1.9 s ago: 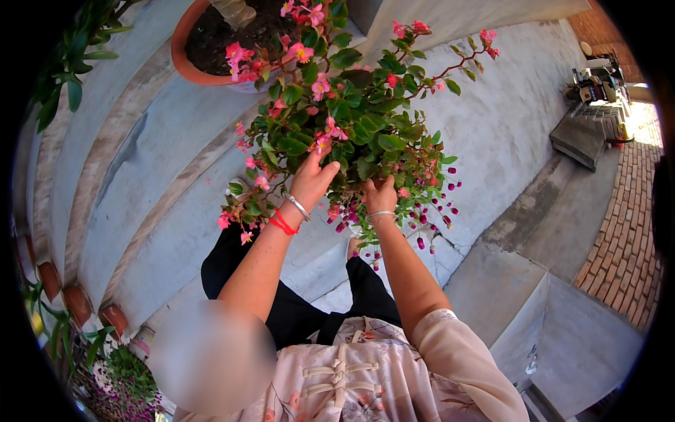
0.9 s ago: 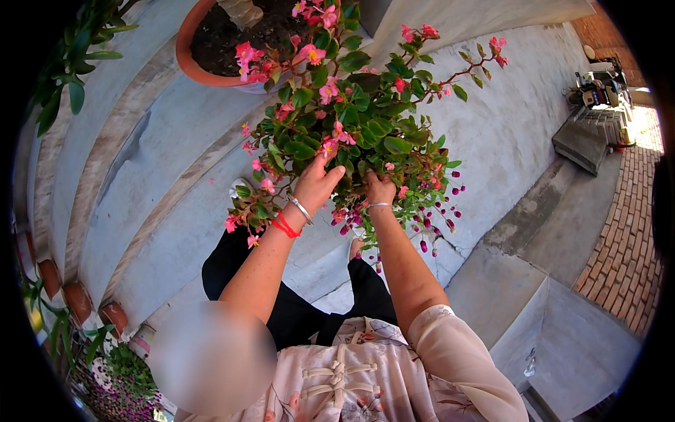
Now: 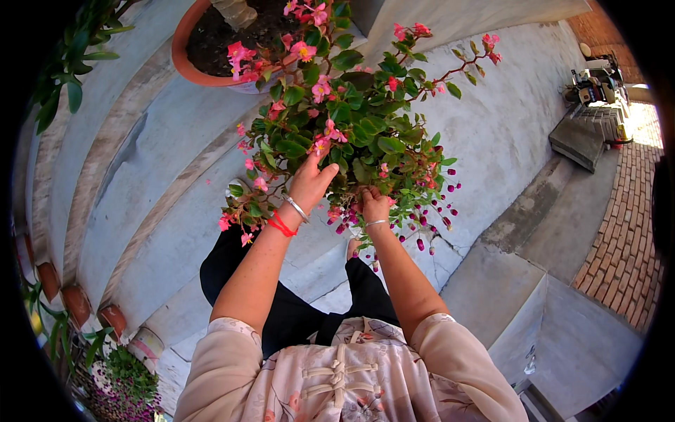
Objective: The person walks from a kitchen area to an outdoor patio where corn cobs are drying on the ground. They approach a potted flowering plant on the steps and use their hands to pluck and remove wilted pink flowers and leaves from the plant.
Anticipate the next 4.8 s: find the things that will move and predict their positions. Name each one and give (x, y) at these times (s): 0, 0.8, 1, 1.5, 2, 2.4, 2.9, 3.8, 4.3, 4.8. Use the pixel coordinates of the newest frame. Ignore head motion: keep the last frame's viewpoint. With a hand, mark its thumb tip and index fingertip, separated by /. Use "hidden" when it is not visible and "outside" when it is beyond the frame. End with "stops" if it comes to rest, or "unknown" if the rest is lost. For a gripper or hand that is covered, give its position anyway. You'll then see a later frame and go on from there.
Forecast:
small wilted flower and leaf bits: hidden (356, 212) (365, 211) (384, 213) (347, 221) hidden hidden hidden hidden hidden
left hand: (334, 165)/(328, 141) (333, 160)/(335, 150) (333, 162)/(335, 155) (345, 176)/(344, 168) (341, 172)/(334, 163) (339, 170)/(337, 160) (335, 171)/(334, 163) (331, 169)/(329, 155) stops
right hand: (365, 188)/(359, 188) (359, 213)/(354, 212) (368, 213)/(364, 210) (385, 217)/(381, 214) (351, 221)/(348, 218) (334, 199)/(337, 190) (328, 183)/(338, 183) (326, 200)/(325, 195) (326, 182)/(323, 184) (330, 181)/(333, 185)

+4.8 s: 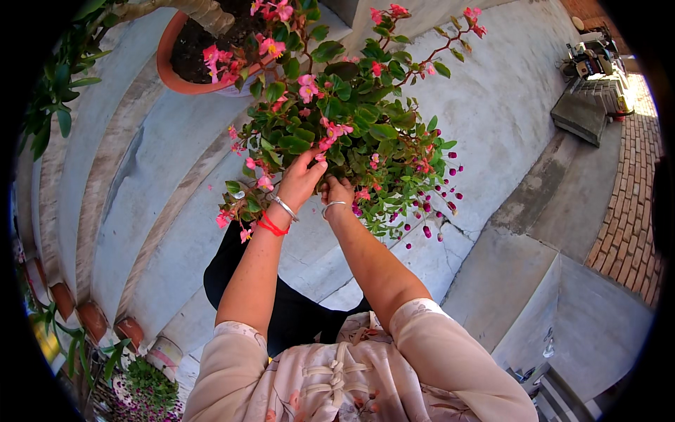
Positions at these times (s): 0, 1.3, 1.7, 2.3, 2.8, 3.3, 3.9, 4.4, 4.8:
small wilted flower and leaf bits: hidden (326, 208) (332, 209) (341, 211) (349, 212) (339, 222) hidden hidden hidden
left hand: (322, 163)/(321, 150) (326, 164)/(325, 148) (327, 164)/(324, 149) (327, 164)/(324, 149) (327, 163)/(325, 147) (325, 163)/(323, 152) (333, 186)/(338, 172) (387, 265)/(390, 267) (410, 177)/(419, 175)
right hand: (328, 175)/(331, 178) (327, 209)/(326, 211) (349, 183)/(348, 183) (345, 180)/(342, 184) (348, 210)/(345, 216) (340, 221)/(342, 229) (380, 154)/(377, 148) (385, 90)/(391, 105) (378, 102)/(380, 104)

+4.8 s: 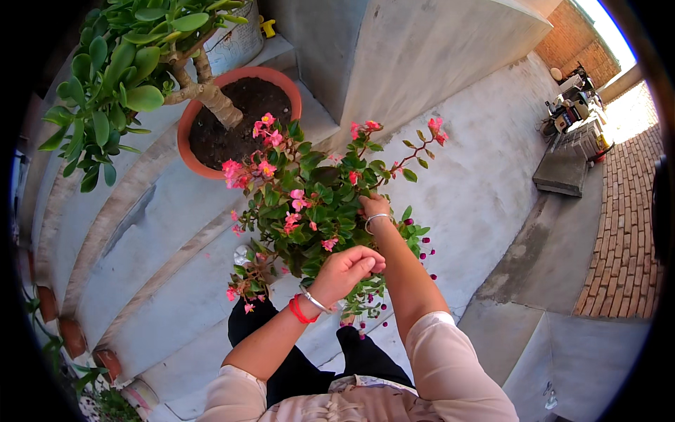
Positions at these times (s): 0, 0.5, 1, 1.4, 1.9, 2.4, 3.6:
left hand: (373, 265)/(382, 263) (359, 226)/(358, 212) (345, 218)/(345, 215) (352, 215)/(355, 216) (371, 245)/(370, 235) (361, 263)/(360, 252) (357, 261)/(353, 255)
right hand: (360, 196)/(362, 198) (360, 214)/(358, 216) (359, 217)/(360, 218) (366, 217)/(369, 212) (412, 208)/(411, 201) (407, 208)/(408, 201) (337, 221)/(332, 214)

